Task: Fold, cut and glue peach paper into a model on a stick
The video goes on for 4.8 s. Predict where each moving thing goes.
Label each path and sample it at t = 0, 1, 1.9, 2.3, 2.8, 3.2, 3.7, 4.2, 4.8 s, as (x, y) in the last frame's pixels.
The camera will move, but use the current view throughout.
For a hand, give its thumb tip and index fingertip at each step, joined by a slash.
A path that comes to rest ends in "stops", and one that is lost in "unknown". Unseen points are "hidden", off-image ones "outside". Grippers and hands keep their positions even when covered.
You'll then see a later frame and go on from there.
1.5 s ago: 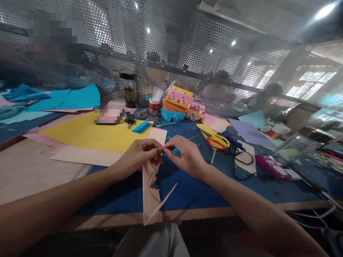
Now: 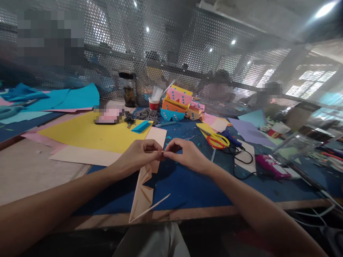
folded peach paper model with thin arms: (144, 188) (144, 189) (141, 186) (140, 189) (132, 173) (134, 171) (146, 158) (147, 155) (153, 135)
left hand: (166, 155)/(162, 155) (165, 153)/(162, 156) (163, 150)/(161, 152) (167, 152)/(163, 153) (157, 136)/(155, 140) (154, 132)/(150, 137) (154, 131)/(154, 127) (162, 152)/(160, 153) (162, 150)/(161, 154)
right hand: (163, 155)/(166, 154) (164, 155)/(166, 157) (165, 148)/(165, 154) (165, 151)/(167, 155) (169, 140)/(162, 154) (156, 180)/(151, 170) (164, 150)/(164, 149) stops

